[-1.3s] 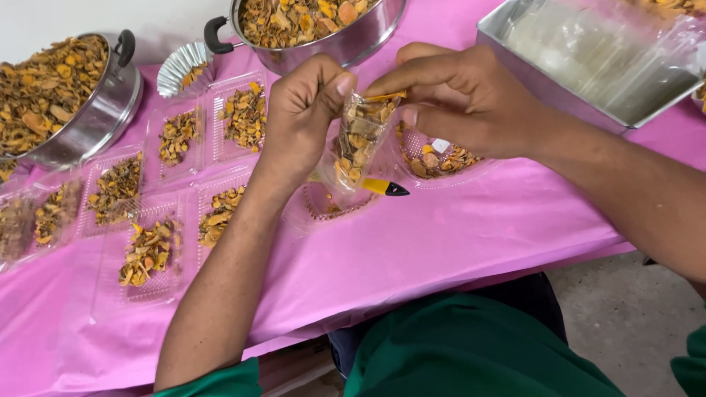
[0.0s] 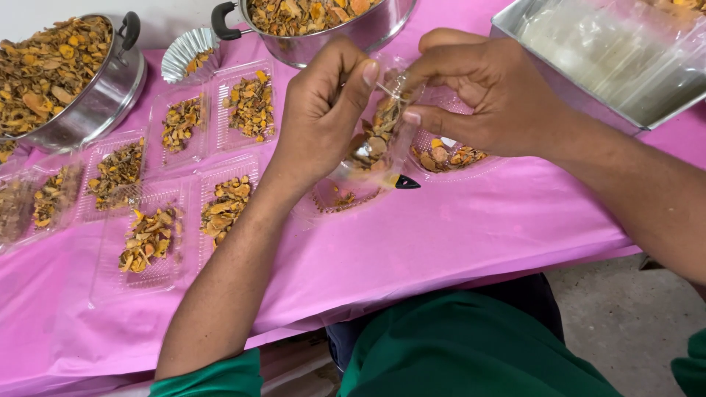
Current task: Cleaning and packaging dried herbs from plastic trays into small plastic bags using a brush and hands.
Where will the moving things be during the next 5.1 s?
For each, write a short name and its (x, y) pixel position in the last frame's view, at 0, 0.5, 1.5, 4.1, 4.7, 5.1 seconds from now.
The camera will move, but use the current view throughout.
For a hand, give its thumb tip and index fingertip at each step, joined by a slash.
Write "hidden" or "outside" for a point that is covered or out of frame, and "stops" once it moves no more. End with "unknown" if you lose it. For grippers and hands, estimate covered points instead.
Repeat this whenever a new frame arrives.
small clear plastic bag of dried herbs: (377, 130) (380, 140) (385, 146) hidden (454, 77) (439, 78)
left hand: (372, 65)/(363, 91) (383, 78)/(370, 100) (391, 81)/(375, 104) (289, 12)/(303, 33) (505, 134)/(409, 4) (480, 101)/(424, 46)
right hand: (402, 113)/(398, 94) (419, 123)/(417, 70) (410, 143)/(400, 130) unknown

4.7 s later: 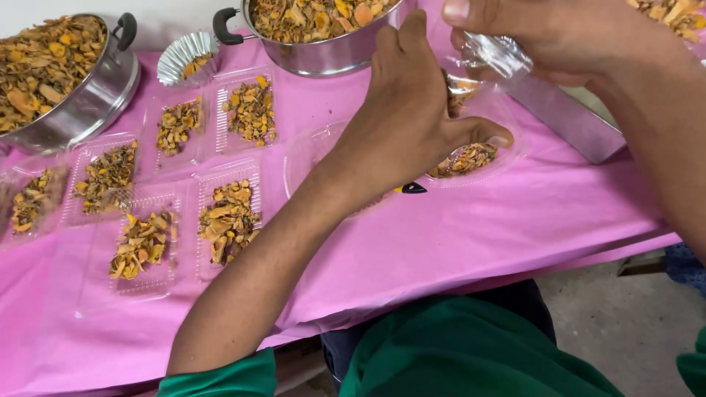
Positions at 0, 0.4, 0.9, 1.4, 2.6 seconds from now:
small clear plastic bag of dried herbs: (468, 84) (454, 85) (455, 84) (414, 96) (417, 115)
left hand: (515, 138)/(426, 16) (490, 107)/(438, 55) (486, 99)/(443, 64) (439, 113)/(406, 75) (434, 130)/(406, 107)
right hand: (447, 18)/(463, 36) (494, 8)/(488, 42) (480, 63)/(448, 81) (492, 100)/(451, 78) (463, 177)/(419, 158)

